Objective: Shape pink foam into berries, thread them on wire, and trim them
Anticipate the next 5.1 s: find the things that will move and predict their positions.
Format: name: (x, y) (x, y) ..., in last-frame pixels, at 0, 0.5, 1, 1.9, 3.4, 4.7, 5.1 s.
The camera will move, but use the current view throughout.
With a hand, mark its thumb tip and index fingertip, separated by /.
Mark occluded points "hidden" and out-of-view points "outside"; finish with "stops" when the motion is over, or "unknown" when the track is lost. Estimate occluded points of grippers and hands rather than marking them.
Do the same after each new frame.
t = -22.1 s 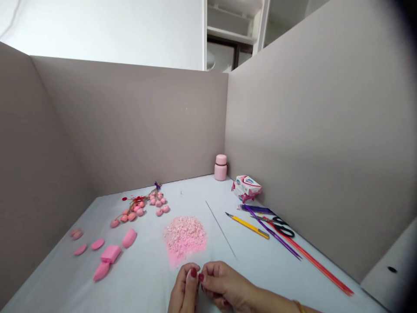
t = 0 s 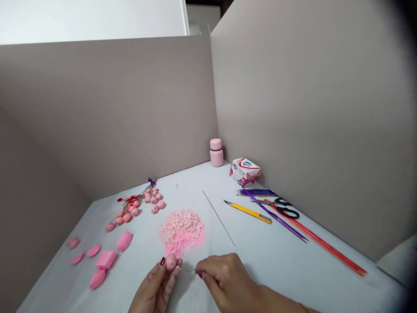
pink foam berry: (171, 262) (174, 262) (183, 270) (181, 270) (168, 267) (145, 267) (143, 266)
thin bent wire: (191, 272) (192, 270) (194, 271) (193, 270) (195, 254) (193, 257) (193, 257)
left hand: (171, 264)/(173, 259) (178, 262)/(176, 258) (184, 268)/(184, 261) (183, 267)/(181, 264) (174, 265)/(169, 259) (143, 261)/(142, 251) (145, 262)/(146, 256)
right hand: (205, 274)/(194, 282) (206, 274)/(197, 282) (205, 275)/(197, 285) (204, 269)/(196, 280) (207, 256)/(201, 267) (206, 259)/(199, 269) (206, 260)/(199, 270)

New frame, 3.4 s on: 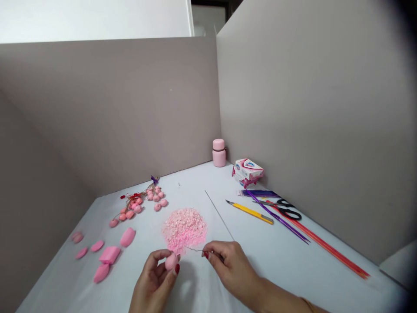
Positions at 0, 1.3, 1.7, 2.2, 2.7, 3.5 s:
pink foam berry: (171, 262) (148, 262) (146, 261) (164, 260) (175, 263) (186, 270)
thin bent wire: (197, 250) (196, 253) (196, 254) (196, 255) (193, 267) (196, 269)
left hand: (178, 260)/(173, 255) (147, 256)/(146, 247) (148, 257)/(149, 251) (160, 262)/(163, 251) (172, 264)/(175, 254) (189, 269)/(185, 260)
right hand: (210, 253)/(204, 263) (209, 256)/(202, 265) (209, 257)/(202, 266) (208, 257)/(202, 267) (207, 269)/(196, 276) (206, 271)/(198, 282)

